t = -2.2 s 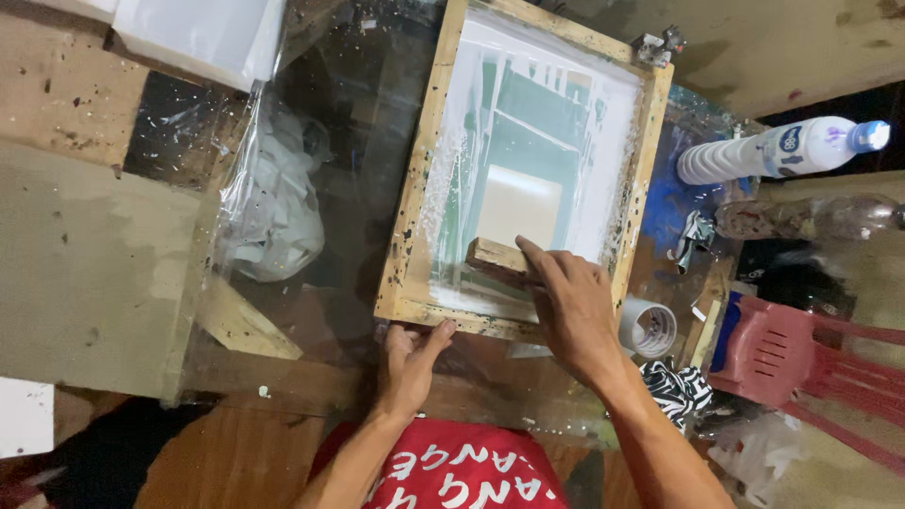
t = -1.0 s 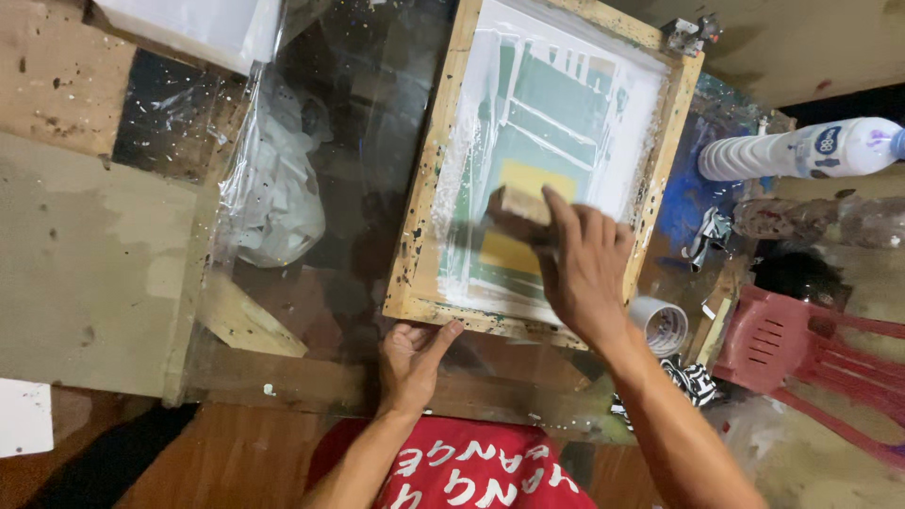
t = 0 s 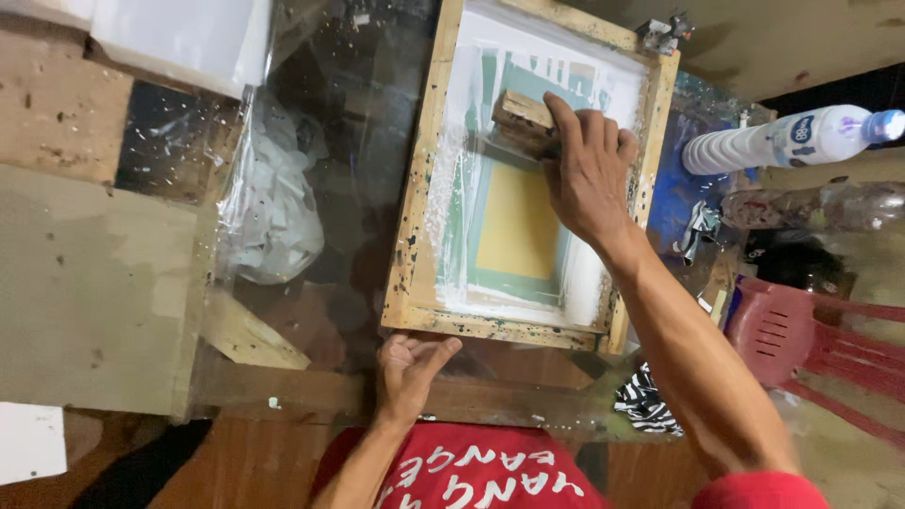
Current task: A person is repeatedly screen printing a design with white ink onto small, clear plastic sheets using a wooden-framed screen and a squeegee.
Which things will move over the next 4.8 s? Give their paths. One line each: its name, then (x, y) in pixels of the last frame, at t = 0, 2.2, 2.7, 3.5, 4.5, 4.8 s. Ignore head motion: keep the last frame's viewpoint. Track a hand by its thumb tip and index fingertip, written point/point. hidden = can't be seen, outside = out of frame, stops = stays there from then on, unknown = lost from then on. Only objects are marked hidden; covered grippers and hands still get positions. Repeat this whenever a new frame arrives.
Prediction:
wooden-framed printing screen: (530, 173) (849, 94) (793, 110) (569, 181) (542, 167) (537, 173)
wooden-handled squeegee: (537, 124) hidden outside (616, 243) (539, 204) (521, 285)
small clear plastic sheet with white print: hidden (541, 222) (307, 254) (223, 264) hidden hidden
left hand: (457, 349)/(419, 382) (527, 178)/(530, 180) (231, 187)/(242, 180) (468, 393)/(436, 363) (466, 383)/(436, 367) (457, 363)/(424, 369)
right hand: (553, 174)/(553, 107) outside outside (649, 284)/(658, 242) (560, 224)/(552, 202) (558, 313)/(541, 274)

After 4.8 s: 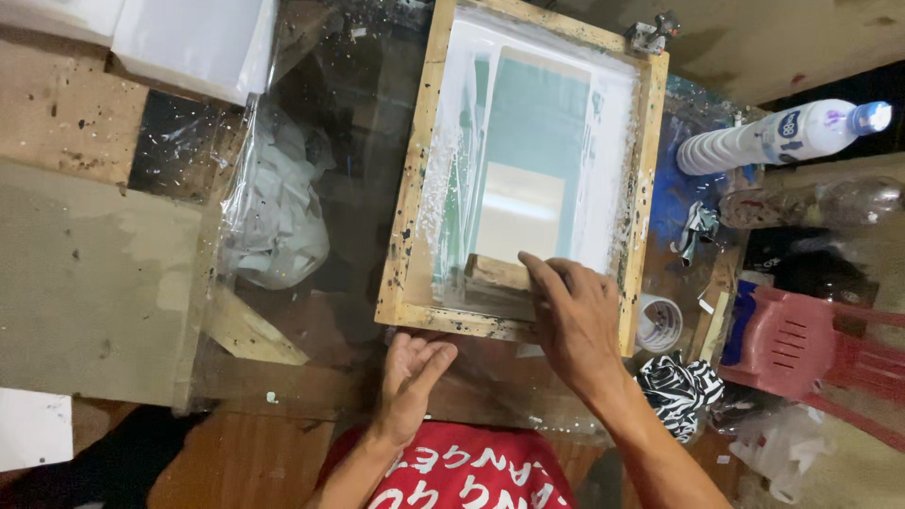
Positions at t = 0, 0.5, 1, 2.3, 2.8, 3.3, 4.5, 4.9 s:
wooden-handled squeegee: (509, 279) (492, 269) (507, 172) hidden hidden hidden (555, 110) (522, 183)
small clear plastic sheet with white print: hidden hidden hidden (513, 219) (513, 220) (517, 214) (209, 300) hidden
left hand: (450, 357)/(418, 364) (439, 338)/(436, 337) (442, 337)/(437, 321) (489, 152)/(487, 136) (499, 161)/(499, 157) (470, 164)/(475, 176) (456, 374)/(423, 362) (456, 375)/(428, 361)
right hand: (545, 305)/(527, 267) (526, 300)/(505, 257) (530, 210)/(520, 160) unknown

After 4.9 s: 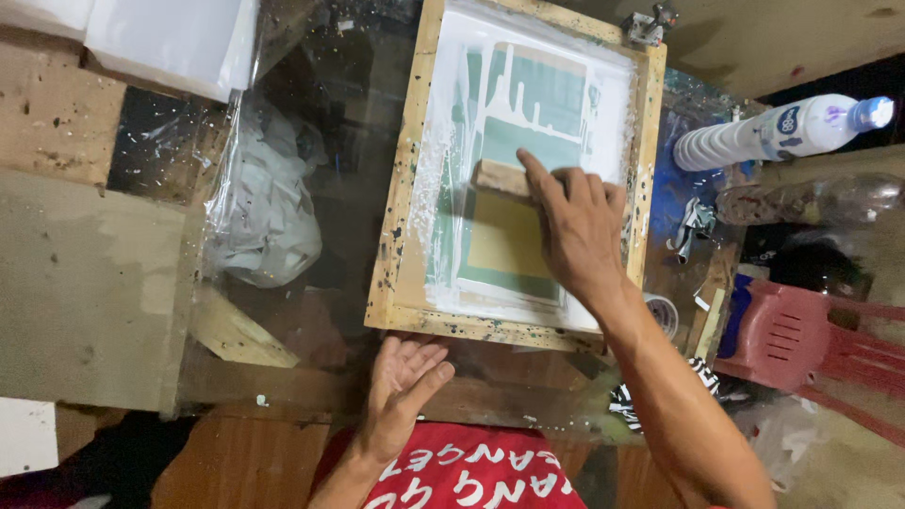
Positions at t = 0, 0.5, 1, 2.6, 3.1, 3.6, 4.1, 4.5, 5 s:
wooden-framed printing screen: (520, 167) (518, 170) (521, 175) hidden hidden (622, 129) (533, 166) (524, 172) (519, 172)
wooden-handled squeegee: (515, 184) (496, 275) (502, 203) hidden hidden (852, 95) (569, 283) (511, 272) (520, 165)
small clear plastic sheet with white print: hidden hidden hidden (504, 223) (512, 219) (250, 269) (183, 281) (183, 281) hidden
left hand: (448, 379)/(420, 364) (433, 341)/(428, 333) (441, 334)/(431, 337) (488, 155)/(483, 159) (500, 161)/(481, 174) (156, 216)/(156, 207) (452, 398)/(420, 345) (453, 389)/(421, 367) (444, 351)/(428, 338)
right hand: (543, 204)/(527, 164) (526, 305)/(507, 255) (523, 231)/(512, 189) unknown

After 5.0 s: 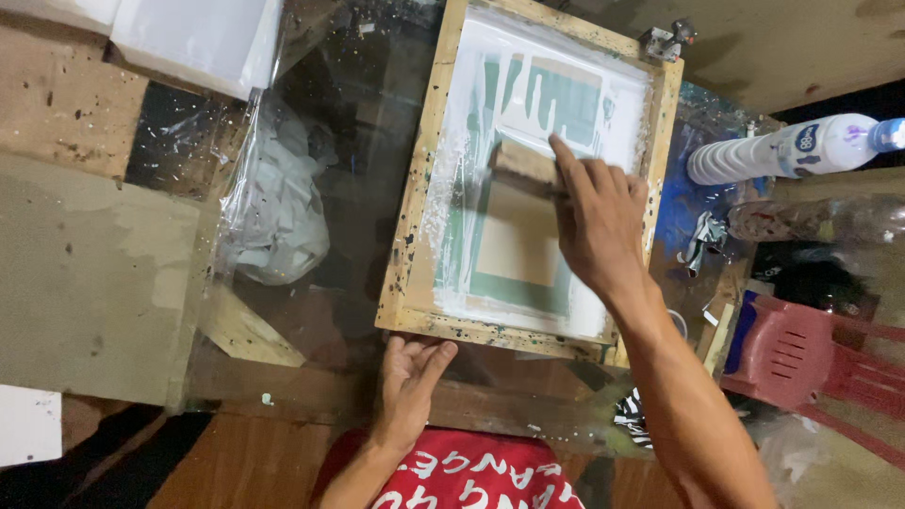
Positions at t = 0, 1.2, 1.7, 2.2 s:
wooden-framed printing screen: (532, 177) (528, 185) (557, 177) hidden
wooden-handled squeegee: (534, 170) (520, 140) (644, 274) hidden
left hand: (450, 354)/(434, 340) (443, 339)/(427, 314) (477, 376)/(454, 355) (537, 279)/(509, 200)
right hand: (565, 208)/(556, 150) (540, 181)/(536, 125) (664, 308)/(704, 253) unknown

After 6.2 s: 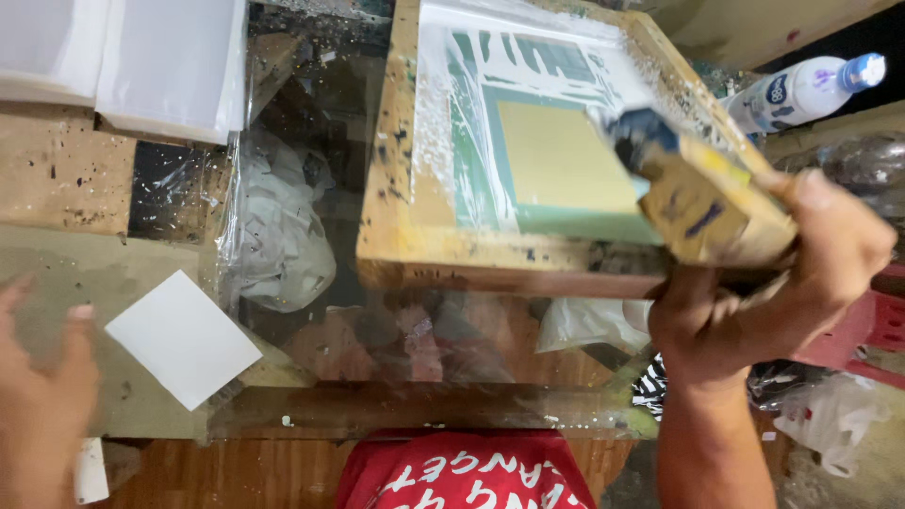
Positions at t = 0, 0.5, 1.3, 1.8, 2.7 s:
wooden-framed printing screen: (544, 141) (533, 162) (545, 153) (507, 177) (509, 184)
wooden-handled squeegee: (700, 198) (647, 264) (642, 268) (513, 122) (489, 278)
right hand: (726, 249)/(817, 194) (648, 310)/(726, 286) (654, 319)/(708, 285) (546, 151)/(531, 121) (522, 307)/(498, 265)

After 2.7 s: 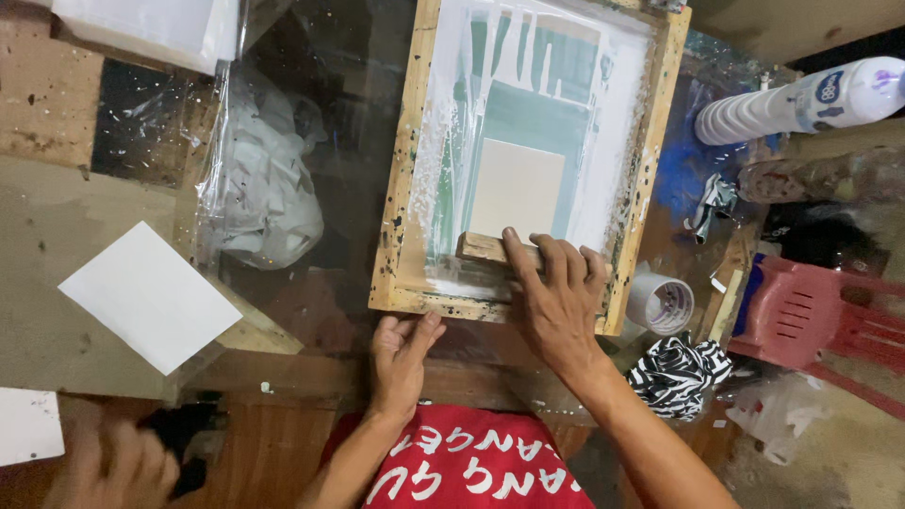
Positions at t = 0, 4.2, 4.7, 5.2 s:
wooden-framed printing screen: (529, 153) hidden (658, 53) (672, 51)
wooden-handled squeegee: (501, 253) hidden outside outside
small clear plastic sheet: hidden (370, 192) (360, 210) (498, 230)
left hand: (432, 324)/(426, 317) (67, 263)/outside (377, 250)/(382, 244) (456, 277)/(467, 275)

